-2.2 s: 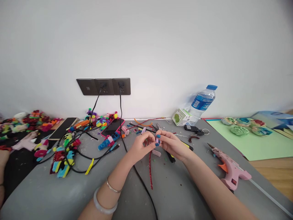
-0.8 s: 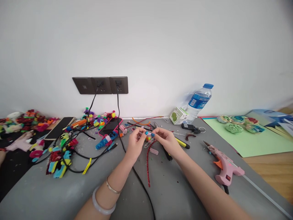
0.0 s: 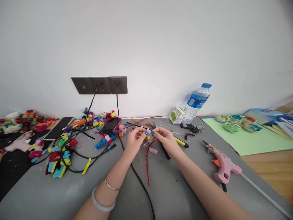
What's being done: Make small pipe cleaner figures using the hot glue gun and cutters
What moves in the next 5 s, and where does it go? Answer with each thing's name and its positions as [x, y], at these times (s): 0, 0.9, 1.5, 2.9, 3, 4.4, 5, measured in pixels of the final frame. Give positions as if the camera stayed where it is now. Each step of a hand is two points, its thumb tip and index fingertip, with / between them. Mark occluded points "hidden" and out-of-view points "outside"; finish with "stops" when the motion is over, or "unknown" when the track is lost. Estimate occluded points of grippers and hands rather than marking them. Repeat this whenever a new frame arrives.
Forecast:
pink hot glue gun: [224, 163] [224, 163] [224, 163] [223, 161] [223, 161] [170, 140] [169, 140]
short pale pink pipe cleaner piece: [149, 131] [148, 132] [140, 131] [139, 134] [139, 134] [141, 129] [143, 129]
left hand: [148, 132]/[146, 133] [146, 132]/[144, 132] [137, 126]/[136, 128] [142, 128]/[141, 130] [142, 128]/[141, 130] [142, 129]/[142, 130] [144, 130]/[143, 131]
right hand: [151, 131]/[153, 135] [151, 131]/[151, 133] [150, 138]/[147, 137] unknown

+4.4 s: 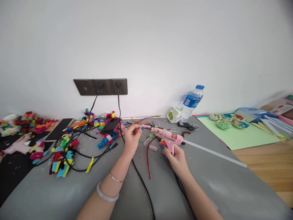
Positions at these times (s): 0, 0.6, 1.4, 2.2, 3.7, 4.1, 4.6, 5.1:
pink hot glue gun: [168, 137] [168, 137] [168, 137] [167, 136] [218, 154] [220, 157] stops
right hand: [161, 148]/[161, 149] [161, 147]/[159, 146] [161, 147]/[164, 151] [162, 146]/[166, 152] [219, 158]/[226, 167] [185, 133]/[183, 130] [157, 123]/[154, 122] [149, 130]/[147, 128]

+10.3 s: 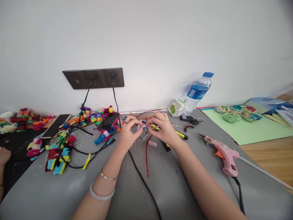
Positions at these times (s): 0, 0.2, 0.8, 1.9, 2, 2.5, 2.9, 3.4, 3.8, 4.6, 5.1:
right hand: [149, 126]/[148, 127] [149, 126]/[147, 127] [149, 126]/[147, 128] [153, 124]/[150, 125] [153, 124]/[150, 125] [153, 121]/[152, 123] stops

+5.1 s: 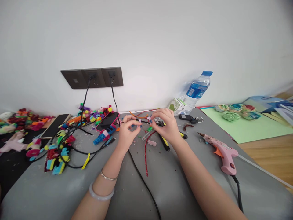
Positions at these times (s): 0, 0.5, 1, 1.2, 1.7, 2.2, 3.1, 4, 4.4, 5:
right hand: [154, 119]/[152, 121] [153, 120]/[152, 121] [153, 120]/[151, 121] [153, 120]/[151, 121] [153, 120]/[152, 121] [153, 120]/[151, 121] [151, 121]/[150, 122] [150, 123]/[148, 123] [151, 122]/[149, 123] [149, 124]/[147, 125]

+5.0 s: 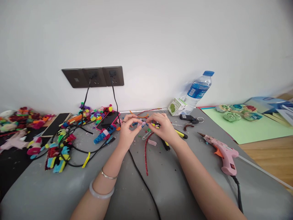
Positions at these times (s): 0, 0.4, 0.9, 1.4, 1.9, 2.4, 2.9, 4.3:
right hand: [150, 123]/[147, 125] [150, 124]/[147, 125] [149, 124]/[147, 125] [147, 125]/[147, 125] [146, 125]/[145, 127] [150, 120]/[150, 123] [154, 118]/[154, 115] [147, 121]/[150, 124]

